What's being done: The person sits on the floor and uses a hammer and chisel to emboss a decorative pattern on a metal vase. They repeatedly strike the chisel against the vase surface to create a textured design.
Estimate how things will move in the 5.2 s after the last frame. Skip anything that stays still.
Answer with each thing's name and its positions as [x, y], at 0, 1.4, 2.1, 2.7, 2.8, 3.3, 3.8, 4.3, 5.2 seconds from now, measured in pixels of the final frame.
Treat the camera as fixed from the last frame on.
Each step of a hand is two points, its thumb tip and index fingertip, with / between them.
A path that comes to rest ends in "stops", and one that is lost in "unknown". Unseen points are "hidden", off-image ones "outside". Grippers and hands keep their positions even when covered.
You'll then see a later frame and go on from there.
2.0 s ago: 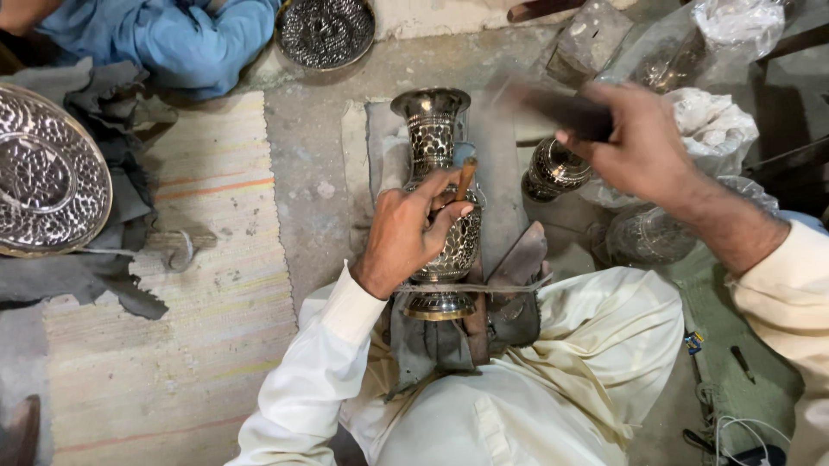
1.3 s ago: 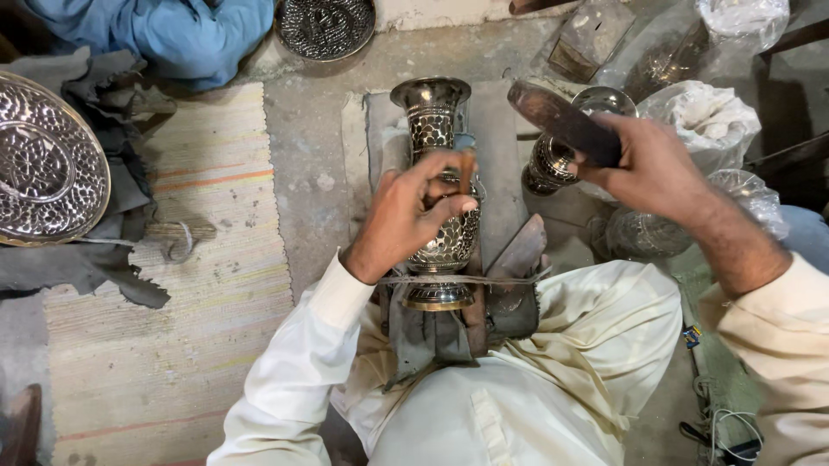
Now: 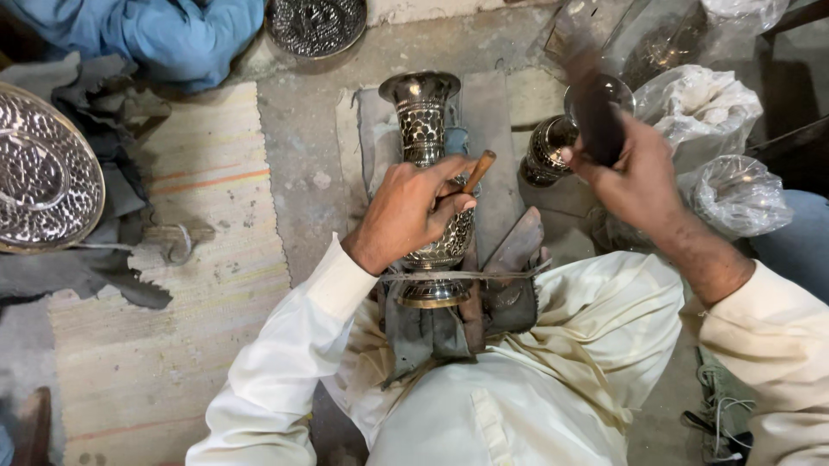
small chisel with orange-brown handle: [474, 177] [489, 195] [491, 194] [494, 196] [497, 195] [486, 194] [492, 211] stops
dark wooden bar mallet: [598, 119] [569, 194] [583, 187] [588, 192] [631, 162] [579, 219] [596, 207] stops
left hand: [472, 202]/[473, 163] [485, 222]/[493, 182] [490, 219]/[496, 183] [487, 223]/[495, 187] [488, 221]/[496, 188] [485, 225]/[493, 186] [486, 234]/[493, 199] stops
right hand: [572, 165]/[580, 149] [556, 229]/[557, 214] [575, 202]/[587, 182] [578, 203]/[590, 180] [583, 201]/[593, 177] [580, 239]/[588, 215] [580, 218]/[589, 201] [577, 211]/[593, 196] [588, 223]/[602, 201]

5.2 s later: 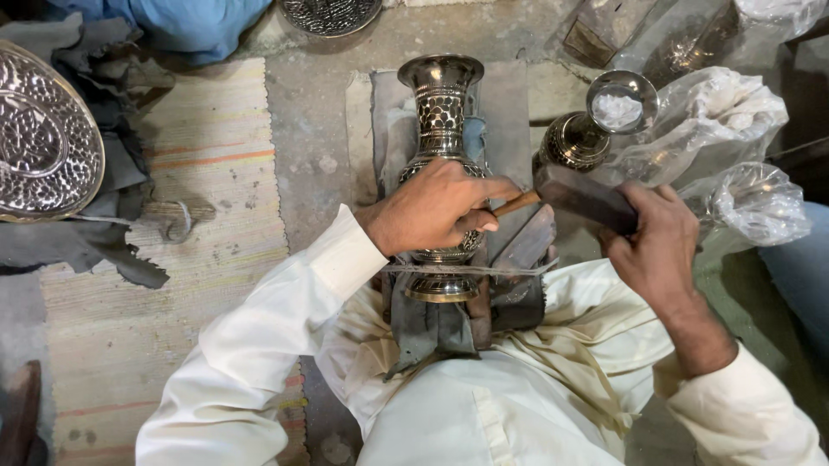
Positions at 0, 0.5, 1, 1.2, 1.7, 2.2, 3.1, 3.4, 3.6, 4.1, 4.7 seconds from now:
small chisel with orange-brown handle: [509, 206] [504, 209] [508, 232] [507, 232] [507, 229] [509, 230] [506, 232] [507, 239] [491, 214] [415, 188] [485, 185]
dark wooden bar mallet: [605, 206] [594, 248] [607, 270] [593, 276] [590, 268] [628, 273] [655, 274] [667, 278] [574, 277] [543, 281] [568, 210]
left hand: [495, 229]/[513, 196] [499, 235]/[513, 195] [487, 246]/[507, 218] [491, 246]/[506, 222] [490, 248]/[511, 218] [486, 244]/[512, 219] [488, 252]/[512, 225] [486, 255]/[508, 230] [481, 231]/[498, 201] [430, 213]/[419, 181] [487, 208]/[483, 169]
right hand: [600, 224]/[616, 202] [571, 276]/[580, 249] [561, 289]/[593, 256] [578, 285]/[608, 261] [577, 281]/[608, 258] [582, 282]/[609, 264] [600, 279]/[632, 263] [593, 292]/[611, 270] [577, 305]/[590, 272] [524, 290]/[521, 279] [551, 241]/[555, 227]

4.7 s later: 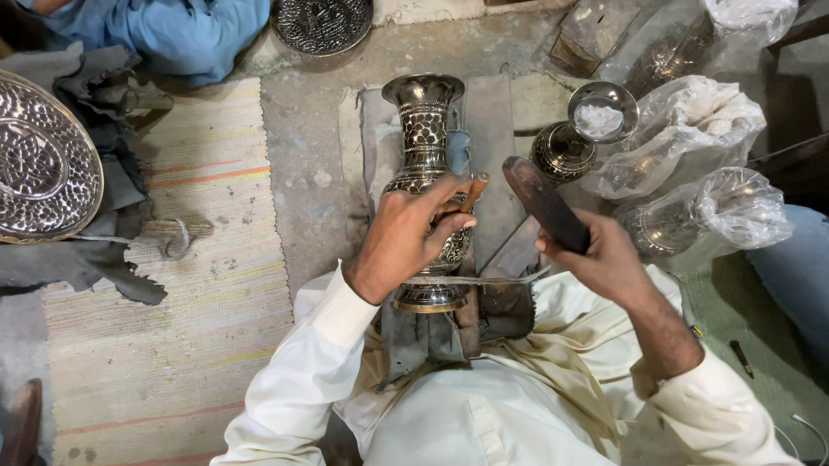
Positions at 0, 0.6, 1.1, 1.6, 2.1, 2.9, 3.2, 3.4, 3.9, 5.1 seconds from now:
small chisel with orange-brown handle: [471, 195] [469, 195] [476, 191] [477, 190] [476, 195] [467, 170] stops
dark wooden bar mallet: [557, 217] [569, 168] [594, 149] [618, 109] [608, 153] [562, 194] [559, 161] [567, 126] [574, 109] [589, 119]
left hand: [474, 218]/[469, 181] [475, 214]/[469, 180] [476, 213]/[472, 178] [477, 213]/[473, 180] [475, 216]/[471, 182] [475, 194]/[460, 155] [471, 198]/[461, 166] [469, 195]/[456, 167] [467, 195]/[452, 172] [469, 193]/[456, 160]
right hand: [542, 248]/[545, 234] [584, 182]/[585, 158] [581, 170]/[594, 155] [580, 173]/[590, 149] [593, 176]/[600, 156] [542, 224]/[541, 209] [548, 183]/[567, 164] [571, 137]/[580, 114] [585, 138]/[585, 115] [591, 125]/[597, 100]

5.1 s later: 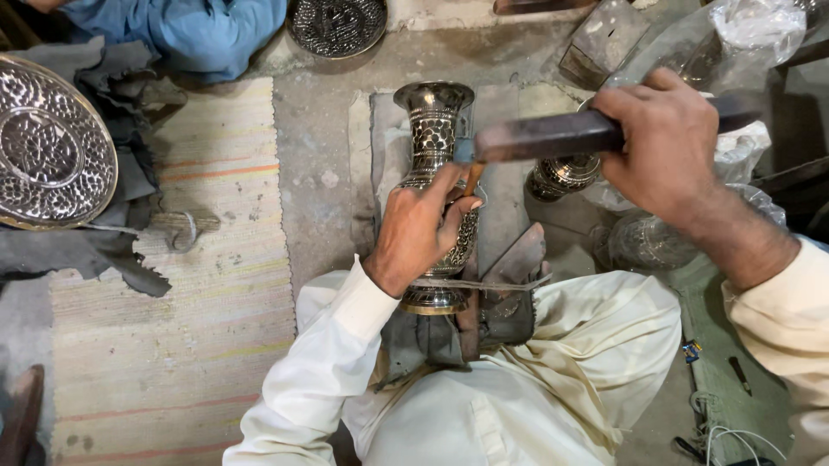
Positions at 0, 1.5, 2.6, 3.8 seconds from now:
small chisel with orange-brown handle: [471, 181] [501, 180] [499, 176] [488, 182]
dark wooden bar mallet: [596, 131] [615, 164] [631, 160] [581, 163]
left hand: [474, 198]/[463, 166] [491, 207]/[503, 175] [492, 206]/[502, 168] [490, 206]/[487, 174]
right hand: [597, 136]/[604, 112] [580, 193]/[595, 179] [596, 191]/[612, 174] [584, 182]/[595, 157]

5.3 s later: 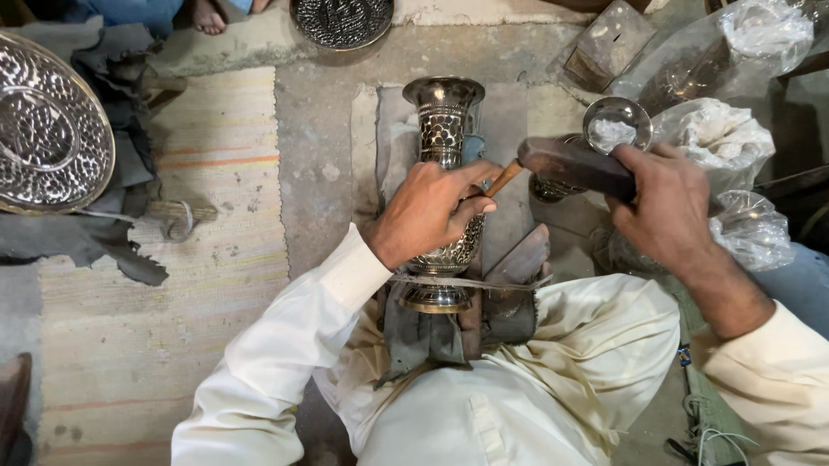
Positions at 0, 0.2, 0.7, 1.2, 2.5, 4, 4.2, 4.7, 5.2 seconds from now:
small chisel with orange-brown handle: [499, 183] [492, 174] [494, 180] [472, 149] [513, 170] [511, 166] [508, 157] [503, 171] [506, 171]
dark wooden bar mallet: [598, 172] [649, 117] [588, 161] [573, 234] [633, 160] [627, 165] [584, 212] [620, 160] [614, 170]
left hand: [496, 201]/[498, 165] [492, 199]/[492, 164] [489, 200]/[488, 167] [477, 180]/[477, 147] [501, 198]/[509, 168] [500, 192]/[512, 160] [499, 190]/[509, 154] [495, 200]/[504, 164] [497, 200]/[502, 169]
right hand: [604, 184]/[615, 163] [608, 172]/[619, 149] [609, 185]/[605, 151] [559, 243]/[545, 223] [590, 214]/[607, 188] [593, 217]/[609, 183] [595, 238]/[601, 206] [576, 199]/[591, 189] [583, 197]/[600, 184]

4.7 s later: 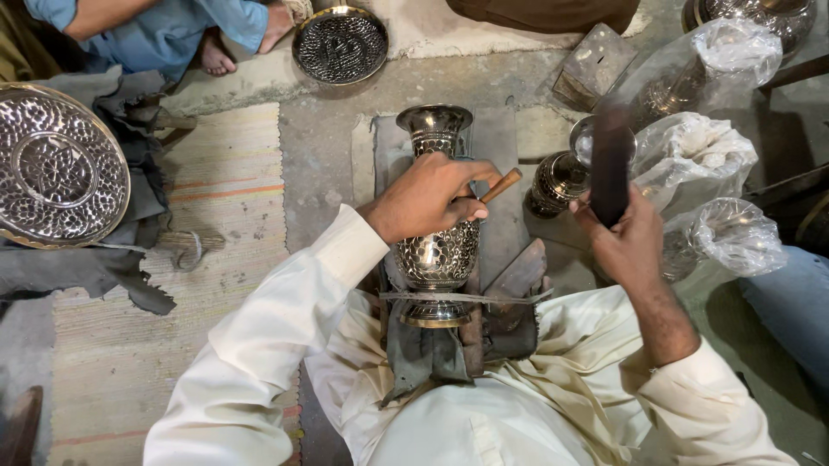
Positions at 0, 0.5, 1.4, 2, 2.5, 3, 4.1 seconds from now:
dark wooden bar mallet: [610, 175] [605, 184] [620, 187] [593, 204] [610, 184] [570, 213] [605, 197]
right hand: [570, 213]/[585, 203] [577, 212]/[593, 198] [583, 222]/[599, 207] [585, 226]/[597, 209] [587, 219]/[598, 187] [558, 246]/[567, 229] [583, 212]/[600, 197]

